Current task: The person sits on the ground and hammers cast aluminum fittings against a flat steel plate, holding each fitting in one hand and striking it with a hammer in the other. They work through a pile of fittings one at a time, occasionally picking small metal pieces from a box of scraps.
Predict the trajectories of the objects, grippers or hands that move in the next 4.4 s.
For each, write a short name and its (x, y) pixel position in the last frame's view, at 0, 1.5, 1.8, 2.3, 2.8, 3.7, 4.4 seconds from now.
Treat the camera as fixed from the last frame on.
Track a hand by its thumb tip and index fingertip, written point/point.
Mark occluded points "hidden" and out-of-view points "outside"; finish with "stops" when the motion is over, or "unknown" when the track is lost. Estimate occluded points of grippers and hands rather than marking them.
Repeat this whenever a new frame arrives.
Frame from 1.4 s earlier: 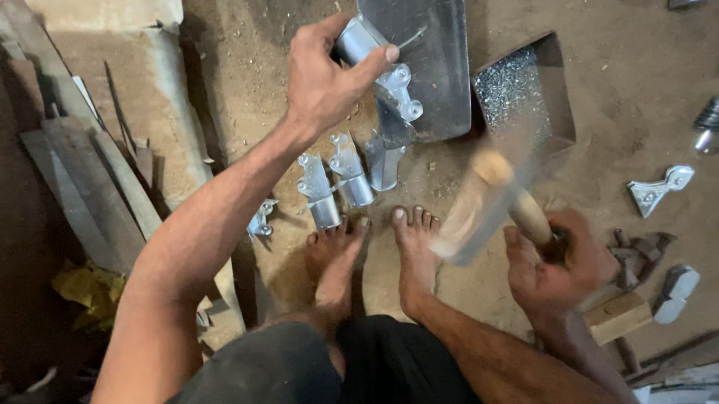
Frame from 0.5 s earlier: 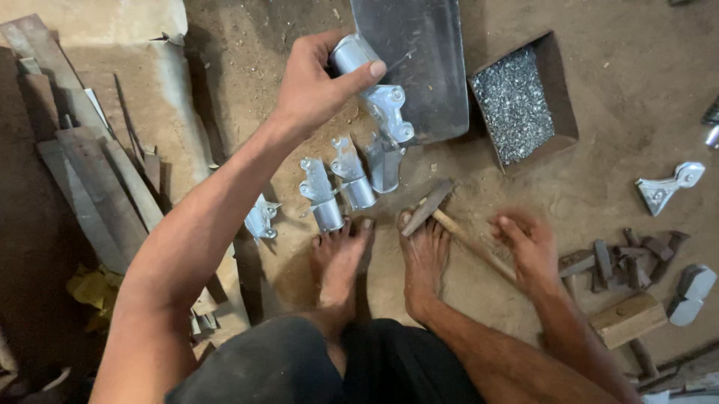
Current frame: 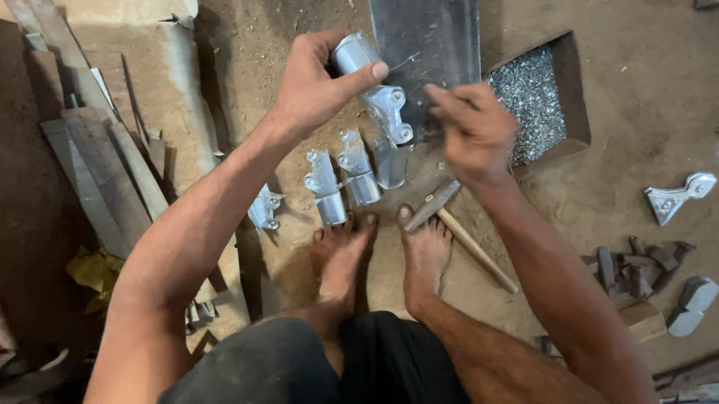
wooden-handled hammer: (461, 233) (489, 167) (512, 174) (484, 211) (457, 237) (457, 237) (514, 178)
silver metal socket fitting: (374, 85) (405, 90) (403, 75) (401, 76) hidden hidden hidden
silver metal socket fitting: (262, 208) (262, 208) (262, 208) (262, 208) (262, 208) (395, 56) (419, 82)
left hand: (386, 69)/(371, 70) (419, 70)/(393, 74) (416, 49)/(392, 53) (418, 48)/(398, 44) (260, 17)/(227, 6) (382, 62)/(375, 47) (397, 101)/(396, 94)
right hand: (451, 121)/(439, 99) (491, 218)/(497, 226) (499, 218)/(499, 218) (489, 231)/(500, 245) (501, 223)/(502, 213) (461, 219)/(475, 205) (515, 229)/(516, 228)

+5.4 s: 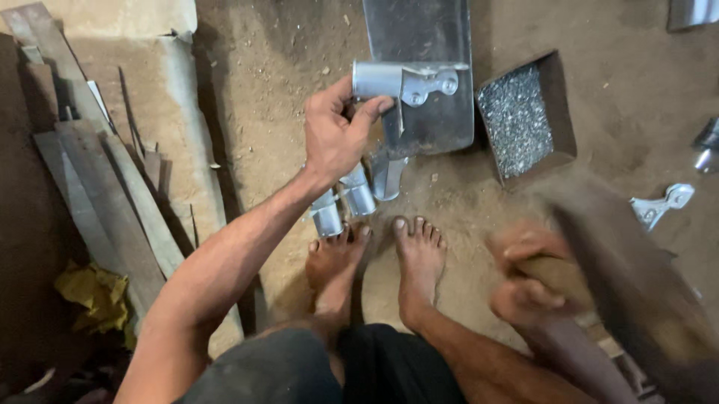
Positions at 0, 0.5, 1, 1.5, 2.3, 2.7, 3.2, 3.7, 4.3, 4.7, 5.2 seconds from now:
wooden-handled hammer: (595, 281) (453, 255) (453, 255) (453, 255) (453, 255) (478, 239) (497, 171) (511, 200) (624, 300) (468, 237) (458, 245)
silver metal socket fitting: (407, 83) (394, 86) (384, 89) (383, 86) (384, 98) (388, 105) (390, 104) (389, 105) (389, 102) (395, 86) (390, 64)
left hand: (384, 98)/(384, 88) (378, 101)/(379, 90) (368, 93)/(369, 86) (363, 89)/(362, 83) (366, 102)/(365, 96) (364, 118)/(364, 110) (366, 114)/(361, 108) (367, 115)/(361, 108) (367, 109)/(358, 101) (378, 77)/(376, 78) (402, 24)/(383, 31)
right hand: (506, 277)/(495, 257) (491, 248)/(484, 248) (475, 176)/(477, 166) (440, 118)/(446, 109) (453, 228)/(469, 224) (481, 277)/(489, 275) (503, 225)/(507, 232) (497, 233)/(503, 232) (520, 301)/(517, 285) (480, 252)/(485, 257) (484, 214)/(477, 218)

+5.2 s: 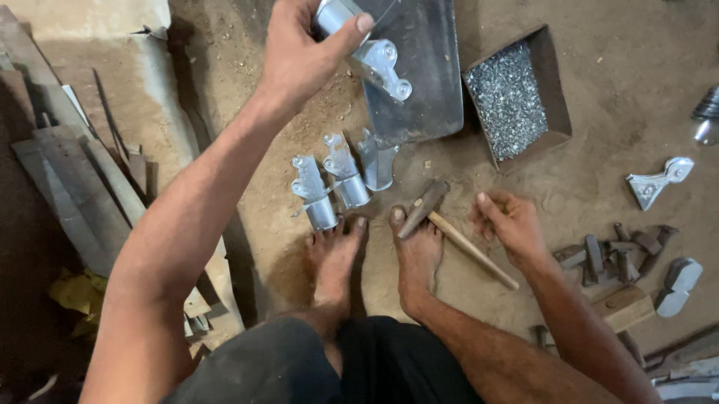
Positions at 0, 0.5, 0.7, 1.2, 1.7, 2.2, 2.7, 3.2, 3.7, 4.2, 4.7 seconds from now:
wooden-handled hammer: (456, 237) (456, 237) (456, 237) (456, 237) (492, 207) (504, 207) (498, 197) (461, 215) (459, 227) (459, 227) (485, 218)
silver metal socket fitting: (366, 50) (363, 54) (358, 54) (363, 71) (365, 70) (365, 68) (368, 66) (367, 65) (364, 94) (366, 92) (383, 88)
left hand: (382, 7)/(363, 16) (379, 26)/(361, 29) (371, 22)/(356, 24) (373, 39)/(358, 44) (374, 48)/(355, 50) (376, 45)/(358, 48) (381, 41)/(367, 38) (385, 41)/(364, 42) (380, 63)/(357, 79) (379, 57)/(361, 72) (396, 58)/(369, 71)
right hand: (481, 198)/(474, 203) (461, 171)/(458, 159) (433, 145)/(433, 132) (449, 209)/(457, 200) (482, 239)/(497, 232) (477, 200)/(488, 201) (481, 219)/(488, 209) (466, 226)/(478, 231) (453, 165)/(458, 155) (457, 161)/(455, 151) (484, 248)/(501, 250)

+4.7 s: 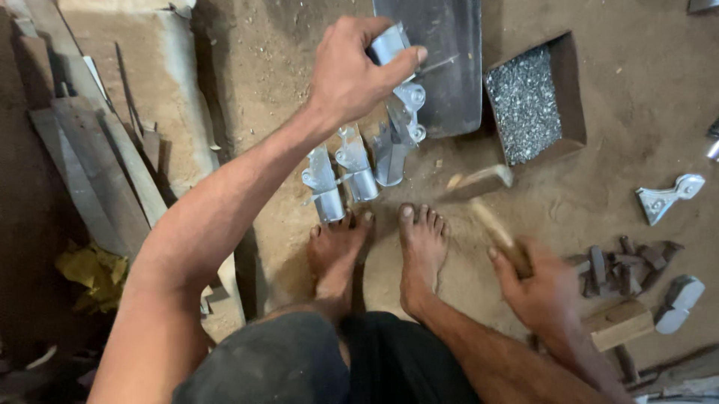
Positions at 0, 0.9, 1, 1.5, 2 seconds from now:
wooden-handled hammer: (492, 222) (519, 187) (540, 201) (481, 170) (463, 242)
silver metal socket fitting: (402, 83) (402, 81) (398, 63) (398, 64) hidden
left hand: (418, 52)/(389, 65) (420, 43)/(397, 49) (417, 28)/(396, 25) (424, 19)/(399, 22) (265, 26)/outside
right hand: (489, 252)/(506, 255) (507, 206)/(521, 207) (500, 211)/(507, 208) (477, 204)/(490, 209) (489, 218)/(487, 208)

